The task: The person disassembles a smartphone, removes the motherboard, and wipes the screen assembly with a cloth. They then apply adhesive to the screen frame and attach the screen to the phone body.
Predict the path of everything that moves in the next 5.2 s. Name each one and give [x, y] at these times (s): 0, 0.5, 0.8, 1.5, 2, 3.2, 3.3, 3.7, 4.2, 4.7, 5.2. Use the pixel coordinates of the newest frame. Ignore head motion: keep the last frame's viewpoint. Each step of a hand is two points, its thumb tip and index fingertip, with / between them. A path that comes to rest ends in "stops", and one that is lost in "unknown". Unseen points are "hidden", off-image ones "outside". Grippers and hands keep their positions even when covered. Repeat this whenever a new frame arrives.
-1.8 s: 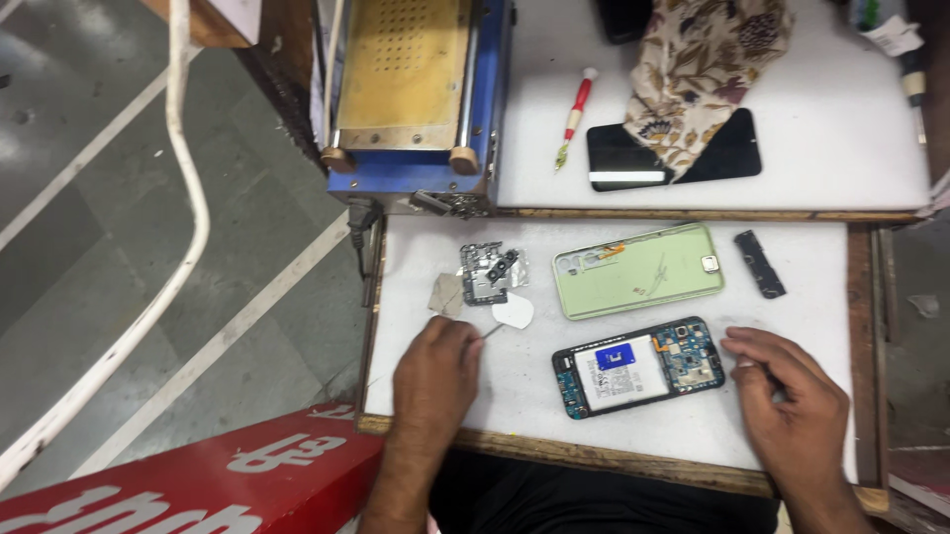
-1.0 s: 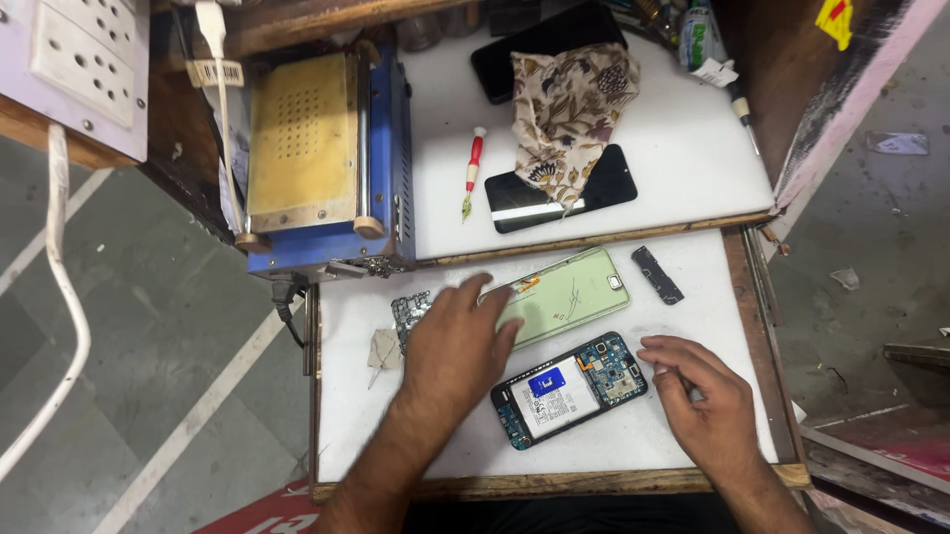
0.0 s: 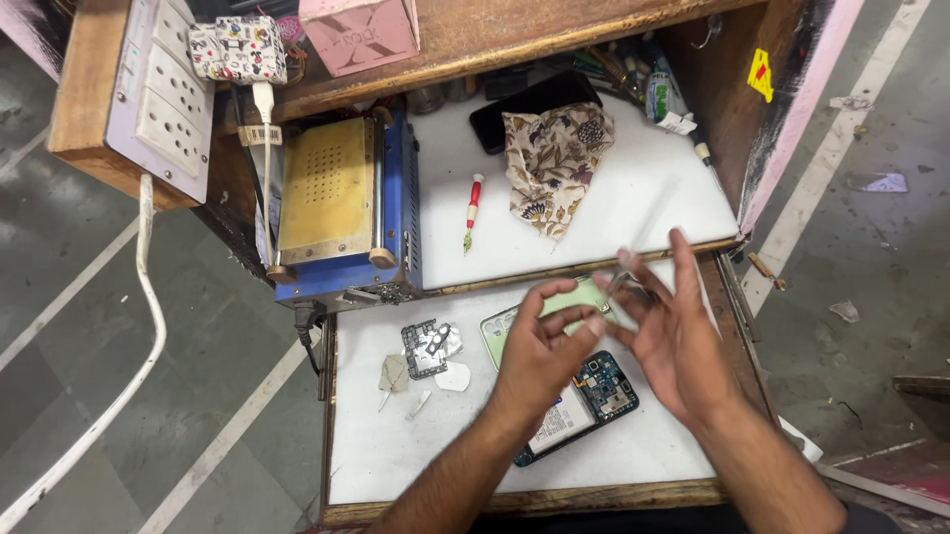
black phone screen assembly: [635, 252] [656, 269] [652, 279] [619, 320] [625, 302] [616, 311] [617, 291] [616, 296] [626, 308] [556, 374] [534, 422]
floral patterned cloth: [555, 160] [555, 160] [565, 154] [658, 244] [656, 240] [657, 266] [680, 314] [668, 295] [561, 125] stops
left hand: [596, 326]/[574, 285] [650, 347]/[613, 302] [577, 172]/[545, 111] [629, 283]/[621, 286] [669, 285]/[653, 278] [639, 298]/[622, 303] [663, 323]/[639, 326] [649, 303]/[630, 301] [570, 325]/[550, 282] [569, 444]/[538, 371] [506, 487]/[546, 411]
right hand: [683, 274]/[679, 236] [696, 233]/[619, 219] [716, 232]/[633, 216] [665, 264]/[580, 271] [695, 255]/[601, 247] [687, 261]/[594, 250] [707, 263]/[604, 250] [694, 262]/[598, 246] [677, 259]/[638, 222] [591, 380]/[586, 274] [669, 297]/[646, 260]

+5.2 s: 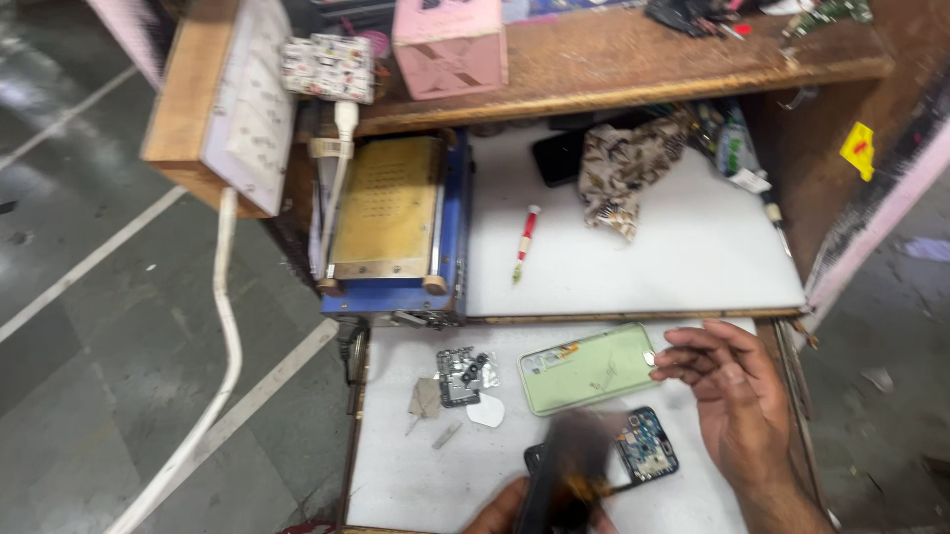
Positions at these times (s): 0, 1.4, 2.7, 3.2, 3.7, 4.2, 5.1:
black phone screen assembly: [572, 475] [538, 427] [591, 468] [540, 437] [538, 460] [528, 452] [528, 452]
opened phone body frame: [606, 457] [646, 429] [717, 382] [728, 403] [698, 414] [676, 412] [684, 443]
white and green glue tube: [738, 157] [738, 157] [738, 157] [738, 157] [738, 157] [738, 157] [586, 343]
left hand: outside/[582, 463] [539, 480]/[548, 407] outside/[569, 459] [516, 468]/[533, 434] [507, 459]/[517, 448] [643, 304]/[635, 280] [572, 353]/[570, 329]
right hand: [729, 365]/[706, 320] [644, 405]/[654, 364] [797, 384]/[712, 308] [804, 396]/[721, 331] [768, 388]/[683, 348] [718, 373]/[647, 350] [734, 399]/[653, 369]

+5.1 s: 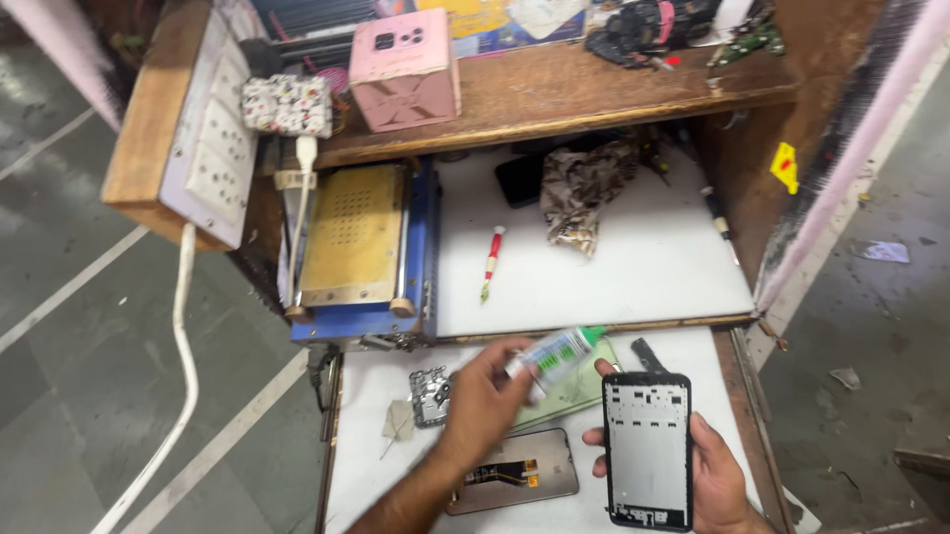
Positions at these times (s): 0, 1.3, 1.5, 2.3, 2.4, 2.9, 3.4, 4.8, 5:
opened phone body frame: [647, 451] [631, 471] [634, 465] [645, 435] [622, 434] [636, 377] [651, 368] [645, 370] [640, 374]
white and green glue tube: [554, 357] [570, 468] [570, 468] [571, 420] [547, 421] [446, 438] [434, 489] [580, 480] [606, 485]
left hand: [540, 368]/[538, 344] [611, 389]/[613, 390] [617, 338]/[620, 345] [566, 487]/[577, 441] [543, 448]/[560, 426] [413, 435]/[424, 428] [410, 426]/[445, 446] [561, 493]/[575, 459] [576, 498]/[597, 462]
right hand: [693, 405]/[618, 380] [653, 411]/[574, 431] [643, 405]/[573, 428] [684, 378]/[609, 364] [658, 376]/[589, 368] [678, 331]/[609, 311] [701, 324]/[633, 299] [696, 334]/[628, 304] [688, 339]/[624, 307]

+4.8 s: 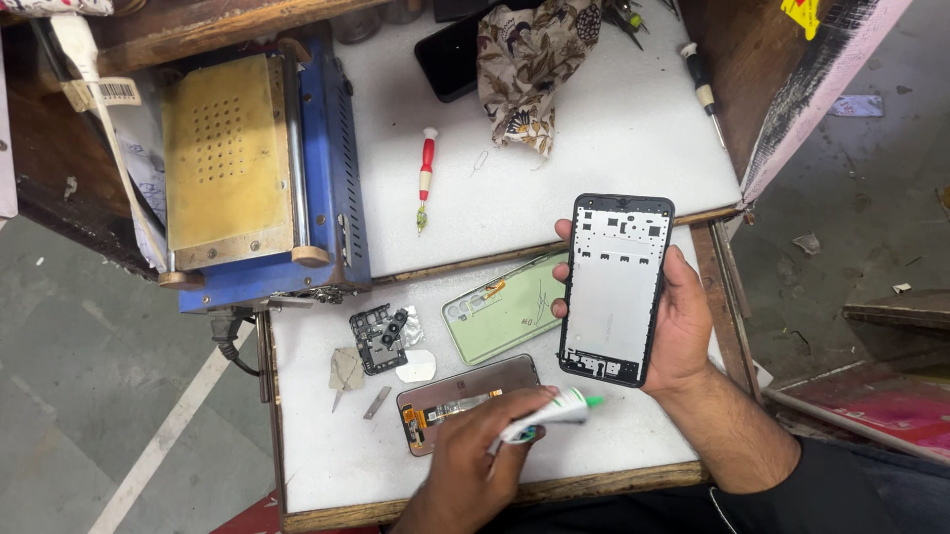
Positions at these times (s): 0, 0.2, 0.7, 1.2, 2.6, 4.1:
white and green glue tube: [551, 412] [578, 417] [587, 412] [584, 412] [576, 408] [535, 378]
left hand: [531, 428]/[544, 394] [547, 432]/[567, 397] [561, 425]/[576, 389] [555, 425]/[572, 390] [544, 409]/[562, 385] [508, 387]/[517, 361]

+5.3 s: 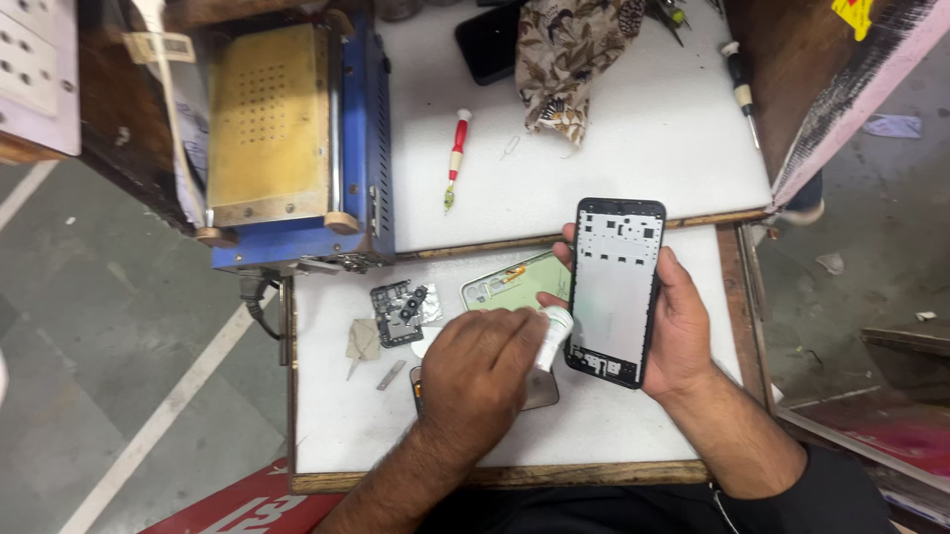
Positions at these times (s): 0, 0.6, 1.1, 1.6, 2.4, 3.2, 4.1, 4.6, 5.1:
opened phone body frame: [615, 292] [611, 294] [598, 305] [586, 317] [585, 324] [588, 323] [591, 329] [593, 329] [593, 320]
white and green glue tube: [552, 335] [549, 337] [536, 307] [512, 274] [500, 263] [501, 262] [566, 258] [573, 262] [602, 300]
left hand: [529, 341]/[537, 315] [525, 329]/[534, 317] [516, 301]/[522, 290] [485, 267]/[496, 257] [470, 259]/[485, 244] [474, 268]/[485, 245] [533, 264]/[548, 234] [535, 269]/[554, 240] [578, 306]/[589, 283]
right hand: [666, 244]/[593, 218] [666, 244]/[593, 220] [646, 252]/[572, 235] [627, 264]/[552, 258] [622, 266]/[547, 262] [627, 264]/[554, 261] [625, 268]/[550, 296] [626, 272]/[562, 285] [636, 266]/[579, 269]

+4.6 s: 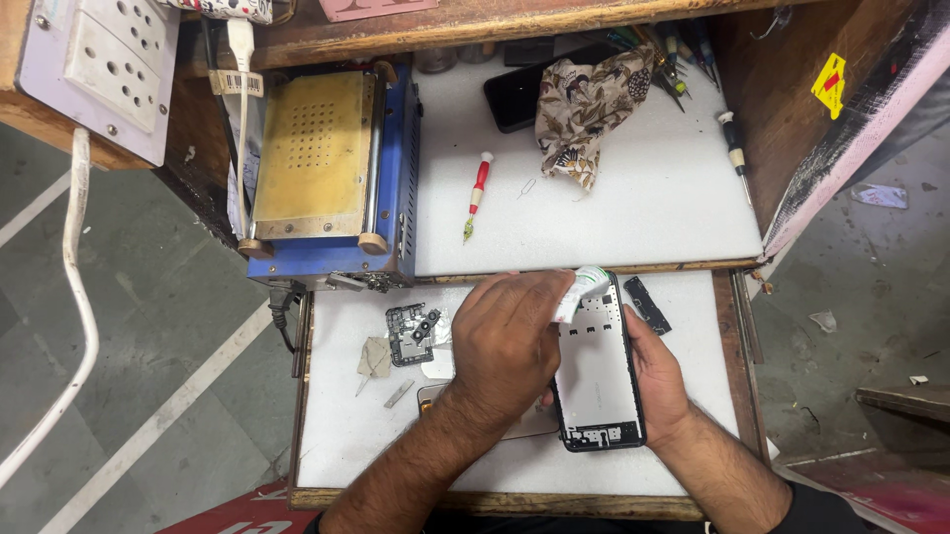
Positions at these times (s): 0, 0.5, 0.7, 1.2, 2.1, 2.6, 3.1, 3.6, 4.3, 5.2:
opened phone body frame: [595, 360] [595, 354] [592, 353] [598, 348] [610, 332] [611, 331] [598, 341] [586, 364] [589, 364] [633, 372]
white and green glue tube: [582, 292] [608, 329] [608, 329] [620, 343] [634, 415] [624, 448] [623, 429] [568, 293] [531, 250] [527, 220]
left hand: [546, 298]/[565, 271] [584, 333]/[595, 312] [584, 326]/[594, 306] [600, 343]/[606, 321] [612, 413]/[620, 397] [599, 439]/[614, 428] [596, 422]/[615, 406] [529, 309]/[557, 277] [518, 259]/[517, 224] [486, 449]/[498, 372]
right hand: [628, 308]/[567, 317] [637, 305]/[583, 304] [635, 305]/[584, 304] [640, 300]/[574, 297] [652, 283]/[584, 267] [655, 280]/[587, 262] [643, 285]/[568, 278] [616, 313]/[550, 328] [623, 306]/[545, 318] [710, 330]/[602, 300]

